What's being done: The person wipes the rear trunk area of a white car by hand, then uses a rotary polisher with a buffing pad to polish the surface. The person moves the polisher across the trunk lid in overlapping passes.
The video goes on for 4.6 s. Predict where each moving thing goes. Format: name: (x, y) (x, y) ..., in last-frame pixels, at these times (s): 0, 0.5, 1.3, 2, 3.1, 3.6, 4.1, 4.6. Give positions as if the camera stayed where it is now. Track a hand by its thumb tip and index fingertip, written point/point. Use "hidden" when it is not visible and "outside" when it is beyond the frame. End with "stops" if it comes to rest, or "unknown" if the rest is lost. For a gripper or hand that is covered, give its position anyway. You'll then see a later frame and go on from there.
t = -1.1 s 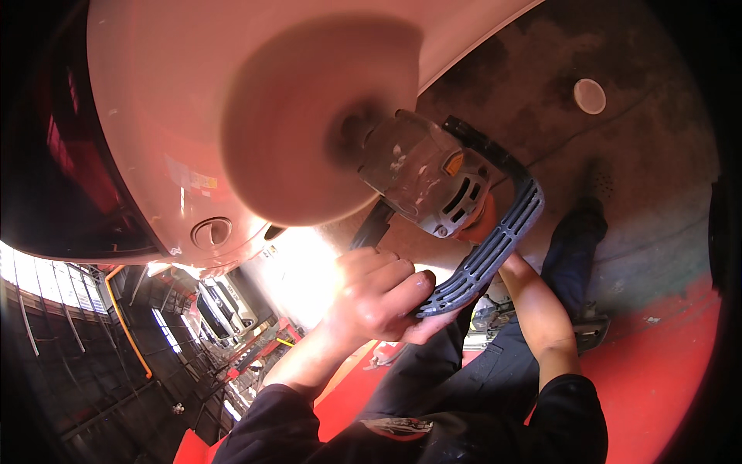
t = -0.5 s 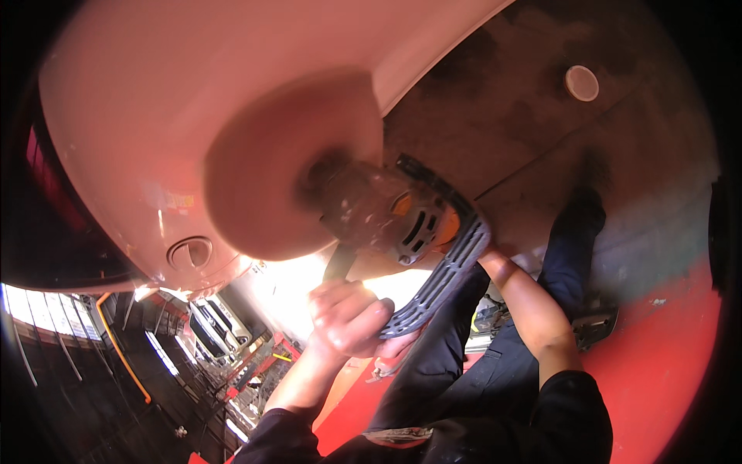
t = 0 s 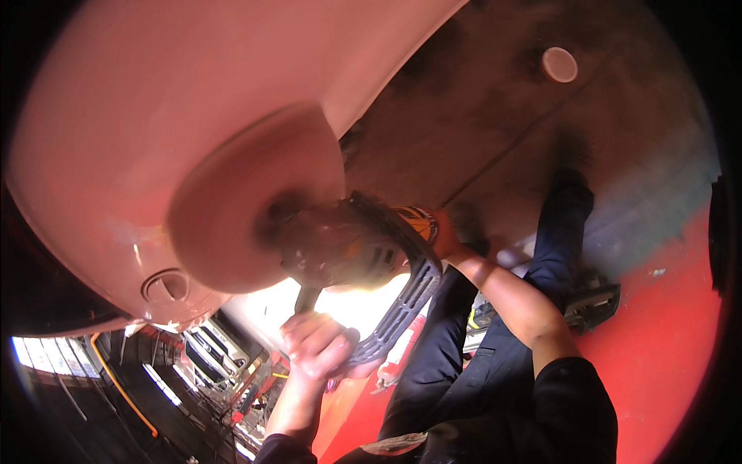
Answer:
orange rotary polisher with buffing pad: (330, 241) (314, 275) (293, 286) (395, 166) outside hidden hidden outside
left hand: (371, 337)/(344, 339) (340, 361)/(322, 356) (370, 381)/(338, 375) (546, 335)/(504, 344) unknown
right hand: (405, 258)/(400, 217) (390, 276)/(387, 238) (396, 275)/(392, 233) (481, 236)/(460, 177) (545, 169)/(517, 131) (611, 156)/(560, 76) (539, 147)/(500, 83) (465, 154)/(452, 122)

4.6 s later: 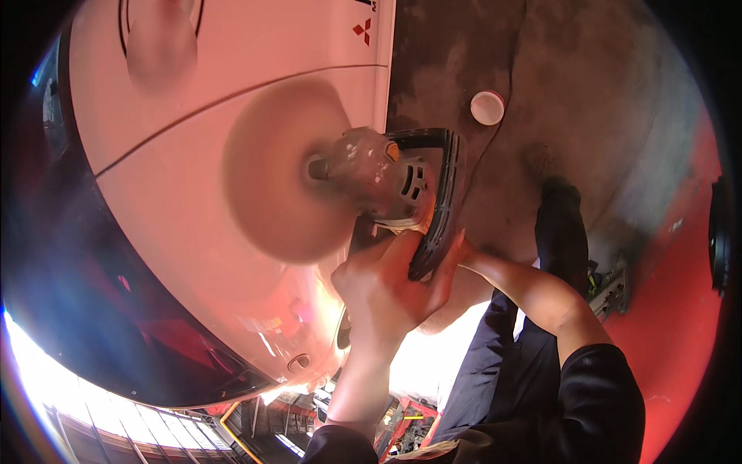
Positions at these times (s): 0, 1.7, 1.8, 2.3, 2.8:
orange rotary polisher with buffing pad: (365, 176) (384, 153) (387, 175) (419, 245) (430, 223)
left hand: (450, 242)/(422, 249) (441, 214)/(417, 223) (430, 234)/(407, 242) (429, 270)/(428, 274) (448, 240)/(443, 241)
right hand: (423, 255)/(416, 232) (439, 233)/(435, 204) (449, 233)/(445, 204) (475, 143)/(463, 122) (466, 121)/(448, 105)

